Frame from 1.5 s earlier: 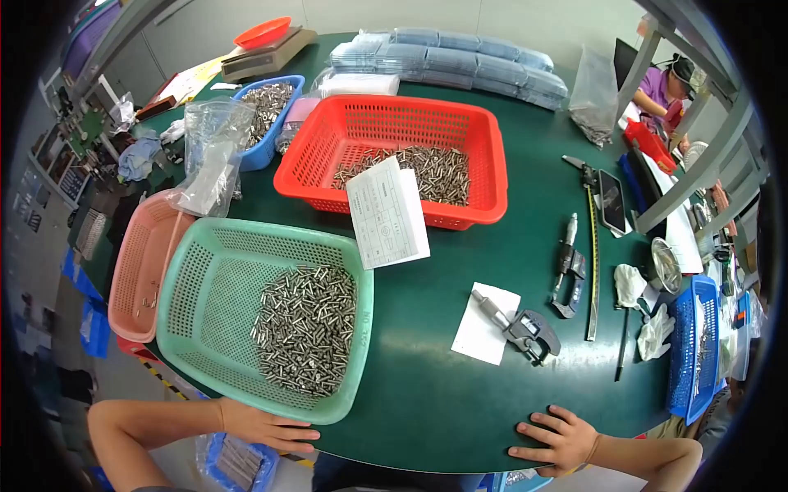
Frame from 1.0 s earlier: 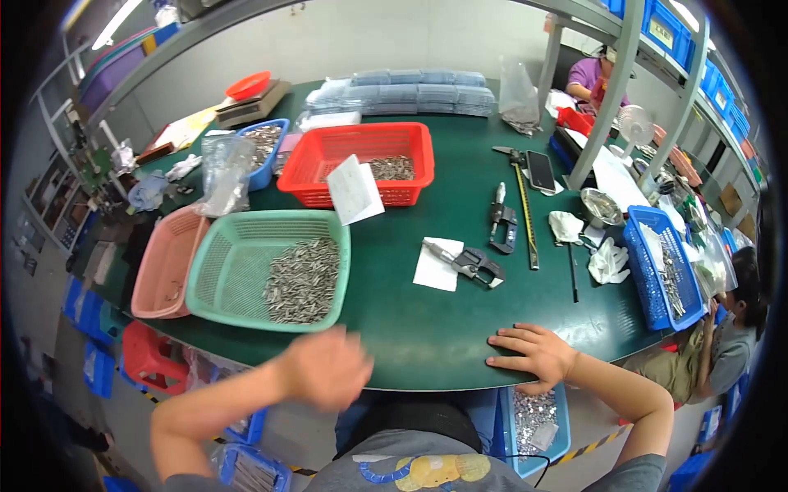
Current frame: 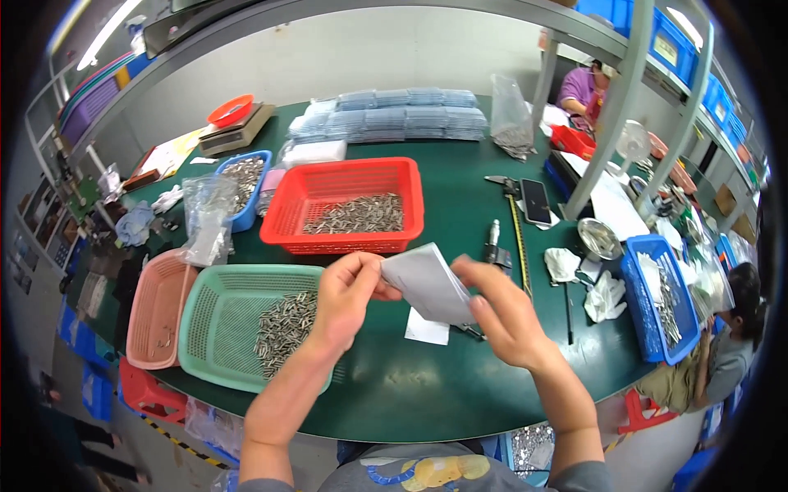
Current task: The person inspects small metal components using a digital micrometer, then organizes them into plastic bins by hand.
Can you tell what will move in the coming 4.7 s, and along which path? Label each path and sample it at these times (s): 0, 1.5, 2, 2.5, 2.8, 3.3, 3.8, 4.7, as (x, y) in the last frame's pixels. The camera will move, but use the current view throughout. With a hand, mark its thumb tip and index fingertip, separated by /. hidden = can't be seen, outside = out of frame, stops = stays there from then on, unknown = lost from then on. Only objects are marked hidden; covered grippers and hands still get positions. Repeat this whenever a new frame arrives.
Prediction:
folded white paper sheet with drawing: (427, 283) (455, 301) (450, 294) (453, 294) (450, 300) (436, 308) (490, 386) (490, 386)
left hand: (375, 264)/(390, 267) (393, 278)/(389, 271) (417, 307)/(392, 293) (458, 333)/(422, 279) (442, 316)/(384, 284) (351, 287)/(347, 283) (359, 311)/(361, 304) (399, 376)/(401, 367)
right hand: (475, 303)/(466, 269) (501, 283)/(492, 279) (488, 284)/(488, 270) (484, 292)/(489, 277) (499, 293)/(483, 287) (501, 315)/(486, 312) (512, 369)/(502, 357) (532, 243)/(540, 242)

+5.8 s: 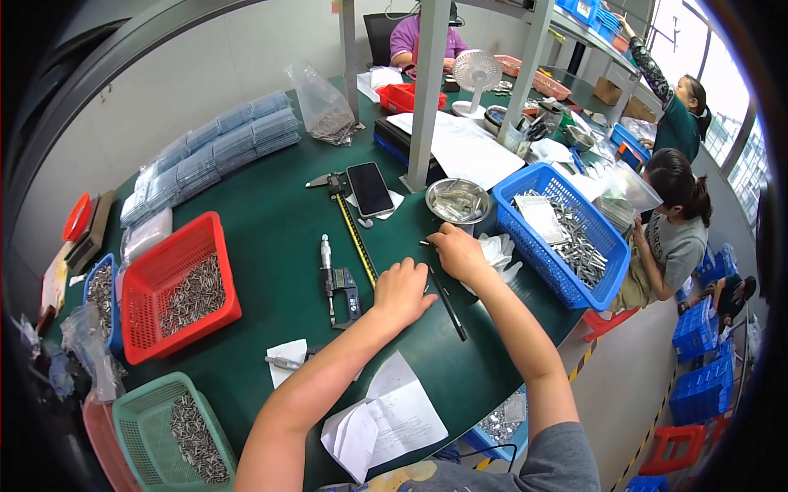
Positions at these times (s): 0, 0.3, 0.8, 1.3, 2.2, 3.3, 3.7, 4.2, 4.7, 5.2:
crumpled white glove: (488, 252) (501, 270) stops
round steel bowl: (458, 202) (458, 202) (458, 202) (458, 202) (458, 202) (465, 175) (463, 188) (455, 196) stops
handful of small metal pins: hidden hidden hidden hidden (392, 270) (377, 276) (386, 267) (390, 257) (393, 248) (396, 240)
left hand: (430, 294)/(423, 275) (421, 283)/(422, 280) (400, 284)/(403, 279) (409, 263)/(407, 257) (389, 258)/(400, 251) (366, 259)/(384, 254) (386, 249)/(401, 248) (442, 230)/(427, 226) (441, 224)/(432, 224) (399, 229)/(404, 225)
right hand: (444, 248)/(432, 240) (450, 258)/(445, 255) (449, 276)/(453, 266) (449, 273)/(451, 262) (461, 284)/(460, 280) (479, 191)/(467, 198) (480, 206)/(471, 218) (471, 225)/(477, 227) (464, 236)/(468, 238) (445, 238)/(448, 236)

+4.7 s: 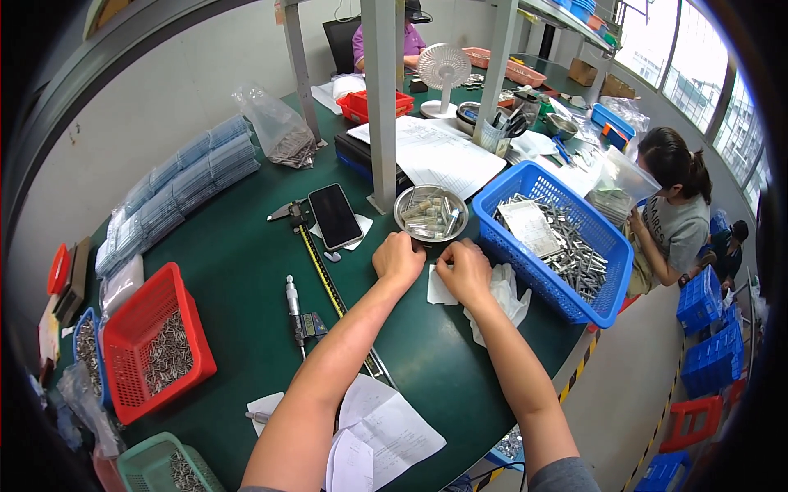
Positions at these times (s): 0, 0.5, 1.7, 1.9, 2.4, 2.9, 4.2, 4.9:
folded white paper sheet with drawing: (379, 434) (379, 434) (379, 434) (379, 434) (379, 431) (283, 442) (248, 427) (237, 444)
small white paper slip: (440, 285) (440, 285) (407, 276) (406, 260) stops
handful of small metal pins: (365, 285) (368, 274) (357, 303) (363, 299) hidden hidden hidden hidden
left hand: (418, 246)/(409, 247) (370, 261)/(375, 255) (354, 286)/(365, 281) (364, 281)/(375, 279) (258, 405)/(255, 434) (270, 481)/outside (204, 477)/(258, 489) (255, 486)/(242, 428)
right hand: (444, 257)/(449, 259) (424, 262)/(427, 259) (412, 305)/(413, 286) (413, 298)/(413, 274) (389, 384)/(395, 364) (358, 387)/(358, 375) (390, 480)/(381, 489) (347, 437)/(337, 388)

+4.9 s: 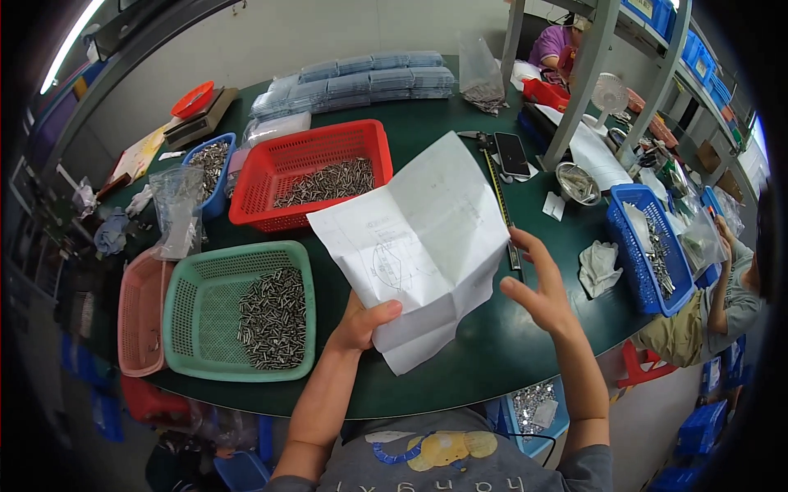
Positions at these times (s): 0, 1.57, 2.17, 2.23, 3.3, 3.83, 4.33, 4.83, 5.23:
folded white paper sheet with drawing: (415, 252) (669, 331) (640, 199) (635, 193) (722, 241) (698, 251) (694, 264) (715, 192) (715, 192)
left hand: (396, 304)/(401, 256) (632, 306)/(629, 297) (619, 234)/(616, 229) (620, 231)/(617, 225) (612, 330)/(600, 321) (612, 321)/(597, 312) (616, 311)/(596, 303) (612, 318)/(599, 314) (616, 303)/(602, 306)
right hand: (503, 284)/(512, 243) (691, 325)/(687, 298) (633, 264)/(646, 244) (632, 255)/(642, 235) (711, 288)/(709, 286) (701, 299)/(701, 286) (693, 309)/(697, 292) (682, 322)/(685, 308) (598, 372)/(599, 365)

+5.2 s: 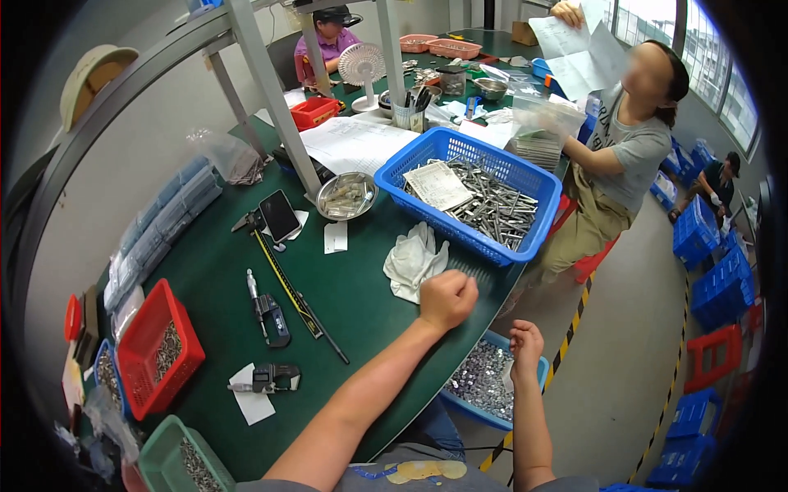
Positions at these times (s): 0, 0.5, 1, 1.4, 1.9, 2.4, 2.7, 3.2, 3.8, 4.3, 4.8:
crumpled white glove: (408, 261) (396, 263) (341, 263) (329, 267) (329, 267) (362, 271) (358, 272) (344, 269) (360, 263) (344, 256) (344, 256)
handful of small metal pins: hidden hidden hidden hidden (299, 265) hidden hidden hidden (365, 246) stops
left hand: (468, 278)/(454, 291) (384, 255)/(380, 273) (328, 265)/(318, 275) (401, 260)/(387, 262) (295, 252)/(301, 251) (352, 265)/(347, 274) (361, 258)/(363, 273) (330, 258)/(330, 280) (352, 230)/(365, 234) (347, 224)/(373, 224) (356, 226)/(376, 231)
right hand: (516, 332)/(514, 323) (422, 293)/(431, 276) (457, 254)/(459, 255) (446, 278)/(447, 276) (359, 277)/(367, 268) (379, 259)/(366, 256) (375, 245)/(361, 259) (372, 237)/(375, 258) (375, 242)/(382, 248) (375, 244)/(378, 247) (373, 240)/(377, 243)

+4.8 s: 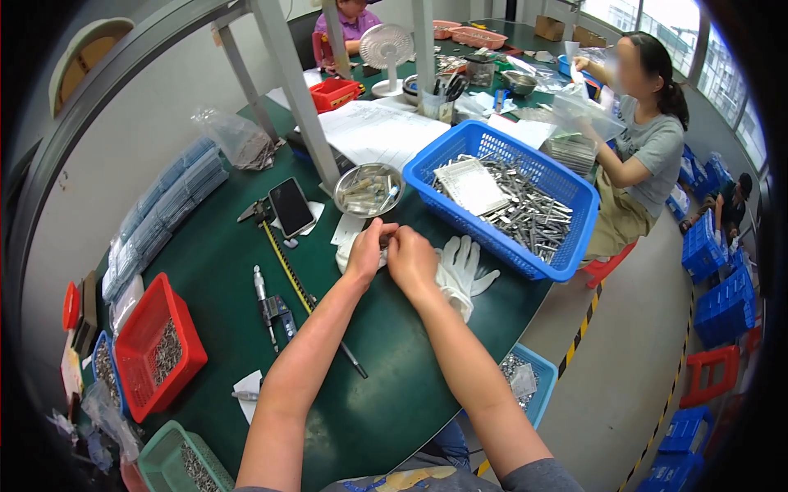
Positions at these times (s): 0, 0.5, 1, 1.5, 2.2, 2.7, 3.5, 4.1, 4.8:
left hand: (375, 223)/(395, 228) (363, 255)/(363, 249) (363, 257)/(360, 255) (322, 249)/(316, 249) (228, 413)/(230, 410) (260, 410)/(257, 405) (258, 405)/(256, 405) stops
right hand: (392, 239)/(396, 242) (384, 244)/(388, 244) (385, 244)/(389, 242) (386, 242)/(391, 240) (353, 272)/(349, 263) (316, 248)/(320, 240) (271, 292)/(273, 288) (290, 279)/(289, 273) (303, 247)/(302, 241)

